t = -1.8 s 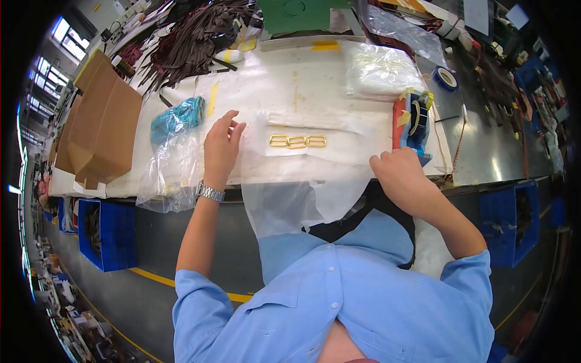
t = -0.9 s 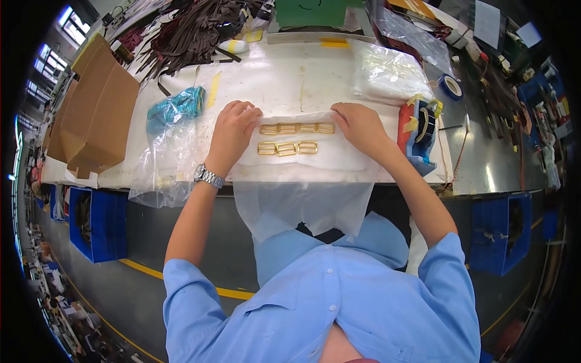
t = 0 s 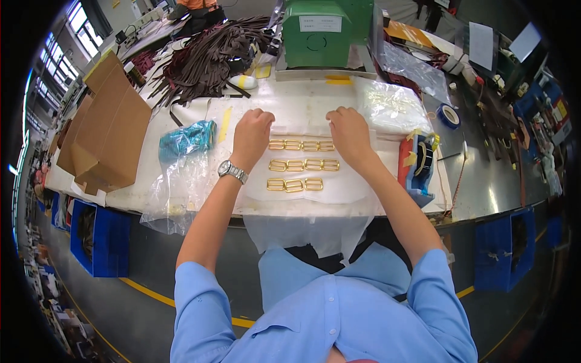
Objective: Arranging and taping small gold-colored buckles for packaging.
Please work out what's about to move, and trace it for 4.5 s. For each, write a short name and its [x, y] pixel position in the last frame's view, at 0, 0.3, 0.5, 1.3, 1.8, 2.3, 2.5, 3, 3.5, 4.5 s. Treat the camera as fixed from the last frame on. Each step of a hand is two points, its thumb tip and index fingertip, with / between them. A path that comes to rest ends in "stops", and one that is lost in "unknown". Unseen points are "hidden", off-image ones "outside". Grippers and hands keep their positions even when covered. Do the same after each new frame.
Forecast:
white tissue wrapping sheet: [306, 186] [304, 183] [305, 177] [307, 175] [308, 178] [307, 175] [310, 175] [313, 167] stops
left hand: [263, 121]/[267, 117] [272, 131]/[275, 128] [273, 120]/[275, 120] [257, 158]/[251, 143] [256, 188]/[245, 192] [254, 204]/[239, 209] [250, 202]/[238, 205] [291, 130]/[294, 125] [280, 117]/[287, 111] [300, 211]/[304, 207]
right hand: [334, 125]/[330, 118] [341, 133]/[335, 128] [342, 123]/[337, 122] [353, 219]/[347, 191] [360, 206]/[354, 194] [365, 219]/[360, 214] [364, 221]/[360, 216] [343, 191]/[345, 191] [331, 133]/[330, 125] [417, 231]/[411, 224]

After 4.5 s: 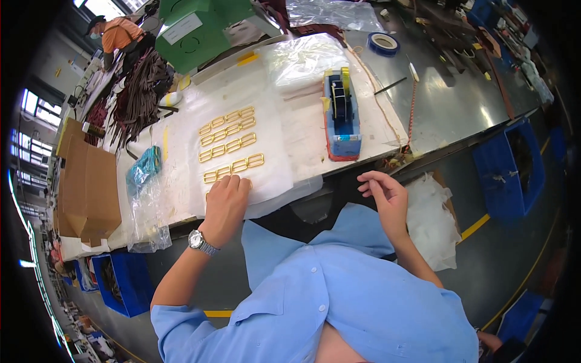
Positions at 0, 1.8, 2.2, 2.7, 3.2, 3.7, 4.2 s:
gold buckle: hidden [328, 187] [332, 195] [335, 193] [333, 193] [337, 188] [338, 178]
blue tape strip: hidden [338, 175] [337, 176] [336, 169] [336, 170] [339, 167] [339, 163]
left hand: [243, 196]/[243, 191] [324, 184]/[325, 185] [334, 194]/[333, 194] [335, 190]/[333, 193] [324, 176]/[328, 181] [333, 183]/[340, 191] [332, 175]/[334, 182]
right hand: [371, 181]/[362, 175] [342, 198]/[339, 197] [339, 204]/[332, 192] [342, 199]/[329, 194] [344, 195]/[331, 198] [346, 197]/[333, 202] [335, 188]/[332, 170]

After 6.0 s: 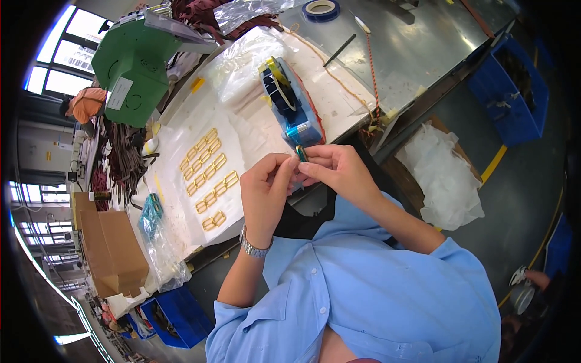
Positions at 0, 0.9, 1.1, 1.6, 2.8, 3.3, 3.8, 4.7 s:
gold buckle: [301, 154] [298, 151] [295, 151] [292, 152] [314, 192] [299, 196] [265, 145] hidden
blue tape strip: [298, 143] [296, 141] [294, 139] [291, 139] hidden hidden hidden [293, 120]
left hand: [293, 161]/[294, 166] [304, 171]/[299, 154] [300, 169]/[298, 154] [287, 160]/[288, 153] [302, 187]/[307, 185] [297, 205]/[295, 184] [270, 151]/[262, 139] [283, 103]/[279, 91]
right hand: [301, 166]/[295, 158] [302, 163]/[294, 160] [301, 161]/[293, 160] [301, 148]/[285, 150] [319, 185]/[310, 186] [303, 187]/[300, 189] [294, 209]/[281, 187] [295, 116]/[296, 119]

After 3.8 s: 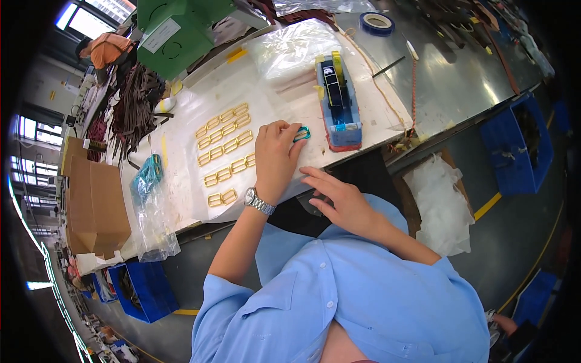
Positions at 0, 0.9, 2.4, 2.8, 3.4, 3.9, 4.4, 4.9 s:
gold buckle: [229, 196] [229, 196] hidden [227, 189] [344, 178] stops
blue tape strip: hidden [340, 117] [355, 161] [349, 162] [345, 159] [343, 156] stops
left hand: [301, 141]/[297, 127] [336, 98]/[337, 86] [233, 203]/[232, 199] [227, 194]/[226, 192] [340, 179]/[342, 179] [343, 172]/[344, 176] [343, 170]/[345, 172] [343, 170]/[351, 174]
right hand: [313, 204]/[306, 179] [345, 114]/[342, 117] [356, 182]/[353, 182] [352, 183]/[347, 179] [349, 185]/[342, 178] [350, 186]/[339, 179] [356, 176]/[342, 178] [359, 178]/[344, 182]

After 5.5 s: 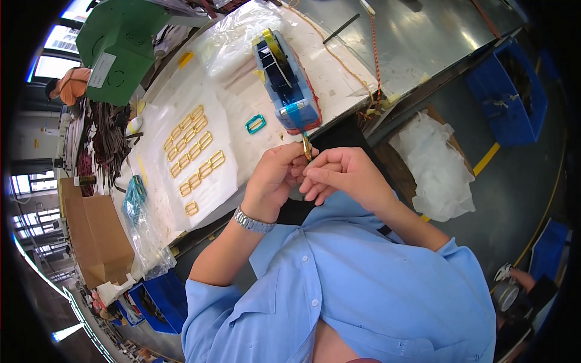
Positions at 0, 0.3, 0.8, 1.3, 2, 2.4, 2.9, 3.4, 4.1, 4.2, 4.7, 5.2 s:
gold buckle: [307, 149] [305, 145] [301, 142] [306, 152] [301, 143] [301, 139] [298, 135] [293, 128] [306, 168] [305, 173] [255, 126] [258, 121]
blue tape strip: [302, 132] [300, 128] [298, 127] [302, 135] [297, 125] [296, 121] [294, 118] [292, 115] hidden hidden hidden hidden
left hand: [302, 145]/[311, 151] [301, 142]/[308, 146] [303, 158]/[298, 150] [307, 167]/[305, 163] [301, 140]/[302, 148] [299, 132]/[297, 146] [287, 150]/[285, 144] [294, 142]/[290, 122] [304, 175]/[303, 158] [300, 179]/[298, 162] [263, 154]/[252, 137] [258, 132]/[248, 119]
right hand: [313, 175]/[305, 171] [305, 158]/[306, 130] [301, 151]/[300, 134] [304, 163]/[305, 148] [311, 163]/[301, 146] [301, 158]/[293, 127] [295, 151]/[289, 129] [293, 137]/[291, 129] [317, 179]/[306, 155] [315, 186]/[301, 161] [299, 173]/[293, 144] [328, 105]/[324, 97]

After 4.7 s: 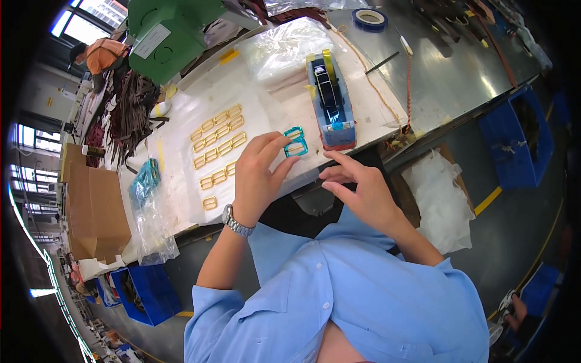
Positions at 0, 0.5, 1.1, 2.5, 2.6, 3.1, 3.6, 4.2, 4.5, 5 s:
gold buckle: [210, 203] [210, 203] [210, 203] [229, 184] [247, 185] [339, 189] [336, 186] [338, 182] stops
blue tape strip: hidden hidden [345, 144] [343, 172] [344, 172] [337, 165] [336, 164] [336, 161] stops
left hand: [297, 162]/[291, 144] [293, 141]/[287, 128] [323, 100]/[322, 78] [228, 197]/[227, 192] [244, 195]/[244, 190] [334, 194]/[337, 193] [331, 188]/[335, 186] [332, 182]/[337, 183] [333, 179]/[338, 181] [337, 177]/[342, 183]
right hand: [329, 186]/[327, 159] [370, 130]/[366, 122] [353, 161]/[348, 164] [347, 193]/[339, 191] [348, 194]/[339, 191] [344, 196]/[335, 191] [342, 197]/[333, 190] [349, 184]/[333, 185] [350, 185]/[334, 190] [351, 186]/[334, 191]

